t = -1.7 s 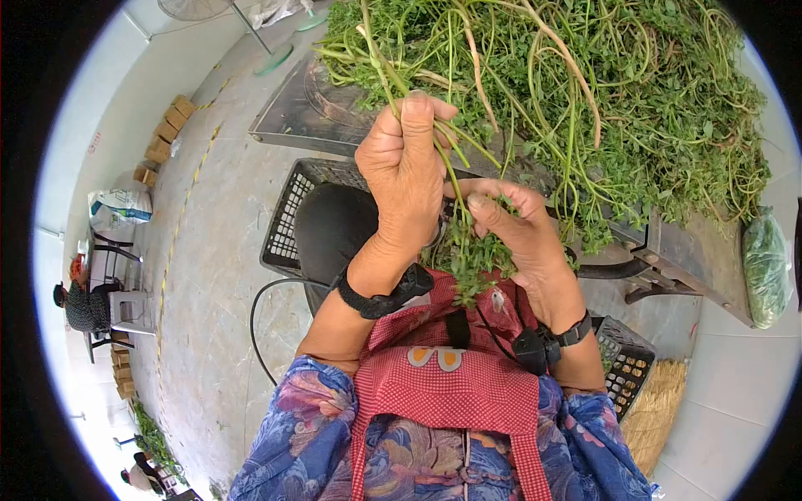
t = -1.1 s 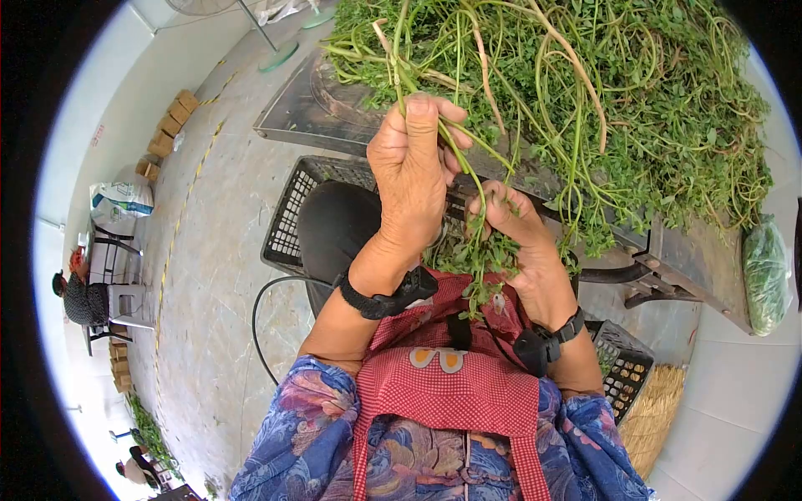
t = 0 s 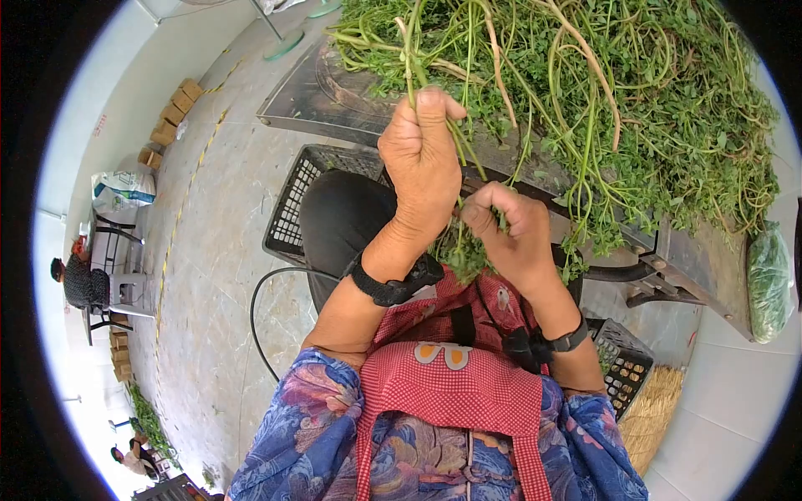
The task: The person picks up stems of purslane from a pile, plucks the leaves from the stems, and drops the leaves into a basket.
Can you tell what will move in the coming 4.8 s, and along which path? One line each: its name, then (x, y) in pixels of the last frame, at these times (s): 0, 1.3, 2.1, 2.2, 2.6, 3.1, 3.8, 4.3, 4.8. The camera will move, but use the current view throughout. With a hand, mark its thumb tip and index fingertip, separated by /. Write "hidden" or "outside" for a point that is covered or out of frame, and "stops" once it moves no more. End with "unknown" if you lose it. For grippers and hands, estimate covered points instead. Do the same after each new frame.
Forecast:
branched purslane stem: (432, 123) (439, 103) (243, 91) (219, 105) (241, 204) hidden hidden hidden hidden
bunch of purslane leaves: (466, 254) (478, 253) (519, 236) (514, 234) (505, 240) (515, 240) (612, 257) (529, 251) (605, 188)
purslane plant with thick tan root: (497, 73) (497, 73) (497, 73) (497, 73) (497, 73) (497, 73) (497, 73) (497, 73) (473, 34)
left hand: (429, 93)/(458, 112) (436, 95)/(479, 109) (231, 94)/(268, 93) (218, 105)/(241, 106) (220, 198)/(239, 194) (240, 175)/(249, 175) (425, 22)/(432, 29) (499, 37)/(511, 47) (456, 12)/(478, 16)
right hand: (462, 215)/(467, 210) (466, 205)/(465, 219) (547, 165)/(530, 180) (545, 161)/(526, 179) (531, 165)/(514, 186) (547, 159)/(535, 194) (676, 191)/(652, 185) (528, 189)/(514, 183) (619, 127)/(610, 118)

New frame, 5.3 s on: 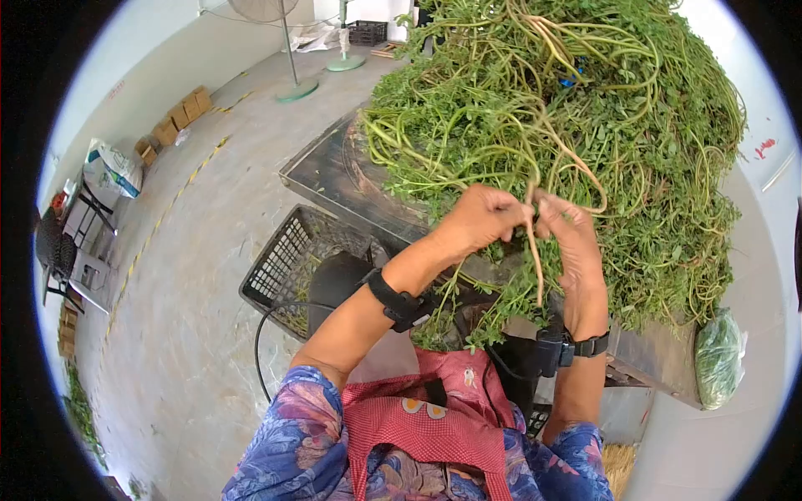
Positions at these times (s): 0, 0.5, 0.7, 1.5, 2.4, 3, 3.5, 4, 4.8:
purslane plant with thick tan root: (530, 232) (553, 217) (554, 220) (544, 244) stops
forked purslane stem: hidden hidden hidden (480, 245) (527, 264) (537, 258) (539, 279) stops
left hand: (532, 211)/(529, 224) (539, 249)/(517, 260) (545, 250)/(540, 262) (439, 179)/(465, 192) (503, 231)/(493, 185) (515, 262)/(520, 247) (526, 283)/(519, 286) (523, 289)/(516, 282) (515, 290)/(520, 285)
right hand: (540, 200)/(531, 195) (565, 187)/(555, 197) (563, 199)/(556, 205) (570, 267)/(560, 260) (532, 260)/(521, 253) (606, 264)/(599, 252) (562, 288)/(545, 282) (531, 307)/(519, 303) (590, 453)/(597, 454)

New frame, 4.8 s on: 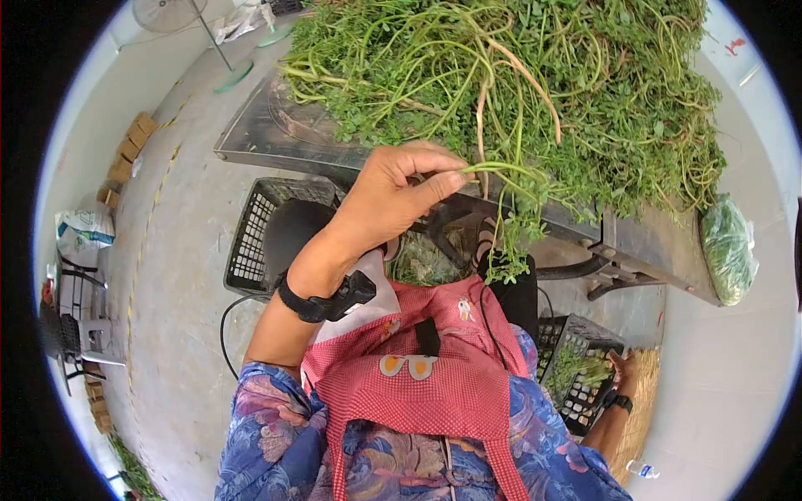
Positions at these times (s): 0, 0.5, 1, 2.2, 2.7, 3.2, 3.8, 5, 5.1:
forked purslane stem: (486, 167) (478, 193) (474, 190) (480, 216) (473, 216) (459, 199) (462, 214) (476, 216) (475, 216)
left hand: (462, 178)/(468, 173) (462, 199)/(472, 186) (459, 191)/(463, 180) (477, 207)/(473, 212) (463, 204)/(461, 208) (451, 187)/(451, 198) (472, 197)/(466, 203) (475, 215)/(478, 221) (475, 217)/(475, 224)
right hand: (613, 363)/(621, 363) (555, 182)/(545, 170) (505, 208)/(498, 210) (499, 209)/(495, 207) (502, 216)/(492, 239) (569, 191)/(564, 206) (473, 227)/(469, 245) (508, 200)/(487, 217) (512, 207)/(495, 231)

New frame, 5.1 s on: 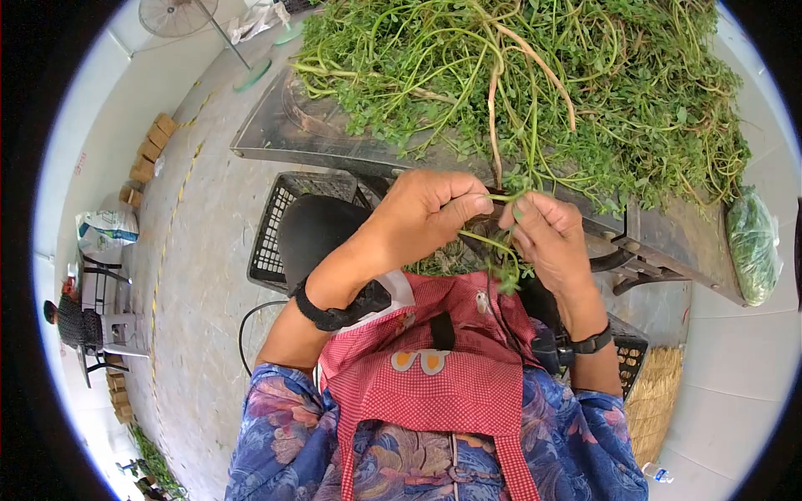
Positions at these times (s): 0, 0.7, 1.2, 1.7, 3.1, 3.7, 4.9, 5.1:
forked purslane stem: (486, 207) (486, 216) (473, 208) (479, 216) (476, 204) (490, 197) (461, 188) (472, 191)
small bunch of purslane leaves: hidden hidden hidden hidden (623, 186) hidden (589, 232) (574, 229)
left hand: (486, 208)/(487, 215) (483, 214)/(480, 233) (468, 203)/(470, 219) (479, 206)/(476, 233) (482, 188)/(480, 212) (488, 173)/(494, 200) (470, 196)/(460, 209) (485, 203)/(473, 213)
right hand: (525, 197)/(508, 222) (554, 202)/(539, 219) (551, 222)/(540, 239) (547, 199)/(517, 224) (639, 163)/(633, 174) (521, 215)/(514, 185) (582, 206)/(577, 223) (581, 193)/(570, 216)

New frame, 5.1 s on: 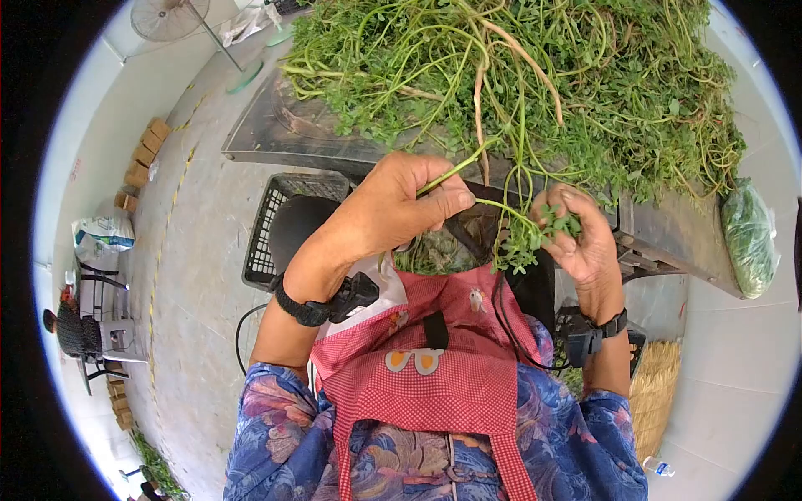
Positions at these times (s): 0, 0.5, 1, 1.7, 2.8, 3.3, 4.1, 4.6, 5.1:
purslane plant with thick tan root: (477, 106) (477, 106) (477, 106) (477, 106) (457, 117) (534, 51) (570, 127) stops
forked purslane stem: (457, 188) (469, 197) (386, 106) (393, 63) (405, 40) (343, 2) (359, 83) (351, 108) (390, 108)
small bunch of purslane leaves: (564, 224) (526, 267) (626, 184) hidden hidden (601, 24) (597, 123) hidden hidden
left hand: (471, 199)/(459, 210) (470, 213)/(456, 217) (416, 97)/(405, 123) (408, 46)/(433, 70) (434, 35)/(430, 55) outside (371, 66)/(383, 79) (359, 96)/(376, 105) (390, 117)/(391, 110)
right hand: (570, 187)/(560, 211) (516, 244)/(509, 258) (648, 147)/(628, 164) (480, 65)/(481, 55) (443, 38)/(438, 46) outside/(596, 2) (580, 79)/(571, 74) (422, 111)/(425, 95) (414, 110)/(418, 100)

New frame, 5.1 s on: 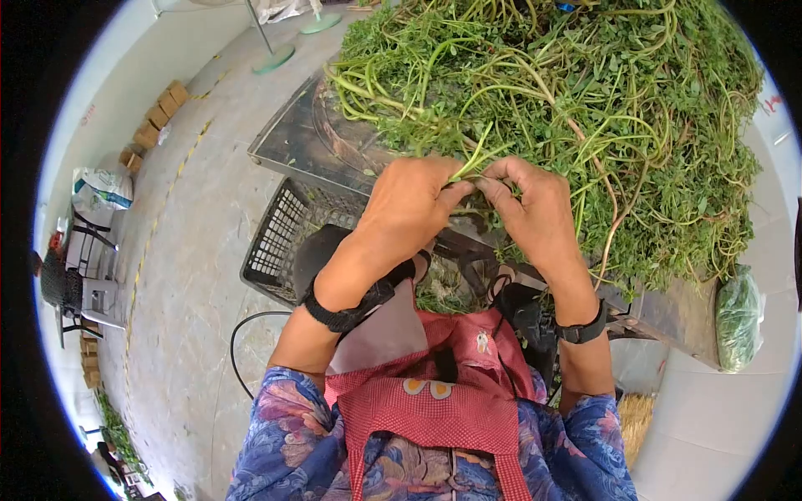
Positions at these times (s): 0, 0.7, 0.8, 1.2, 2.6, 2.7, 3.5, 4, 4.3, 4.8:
forked purslane stem: (464, 175) (456, 158) (455, 159) (445, 155) (426, 163) (422, 162) (439, 184) (420, 176) (408, 187) (449, 208)
small bunch of purslane leaves: hidden hidden hidden hidden (591, 161) (609, 168) (488, 238) (511, 316) (495, 290) hidden
left hand: (462, 187)/(462, 176) (468, 161)/(478, 184) (469, 163)/(477, 183) (451, 159)/(458, 172) (446, 167)/(447, 177) (440, 161)/(444, 174) (450, 220)/(440, 212) (438, 192)/(433, 195) (442, 174)/(446, 189) (447, 240)/(445, 229)
right hand: (488, 185)/(494, 176) (493, 176)/(488, 152) (482, 179)/(480, 154) (513, 174)/(515, 171) (601, 130)/(592, 135) (624, 138)/(616, 147) (462, 210)/(464, 215) (490, 274)/(475, 275) (492, 254)/(482, 227) (460, 223)/(462, 221)

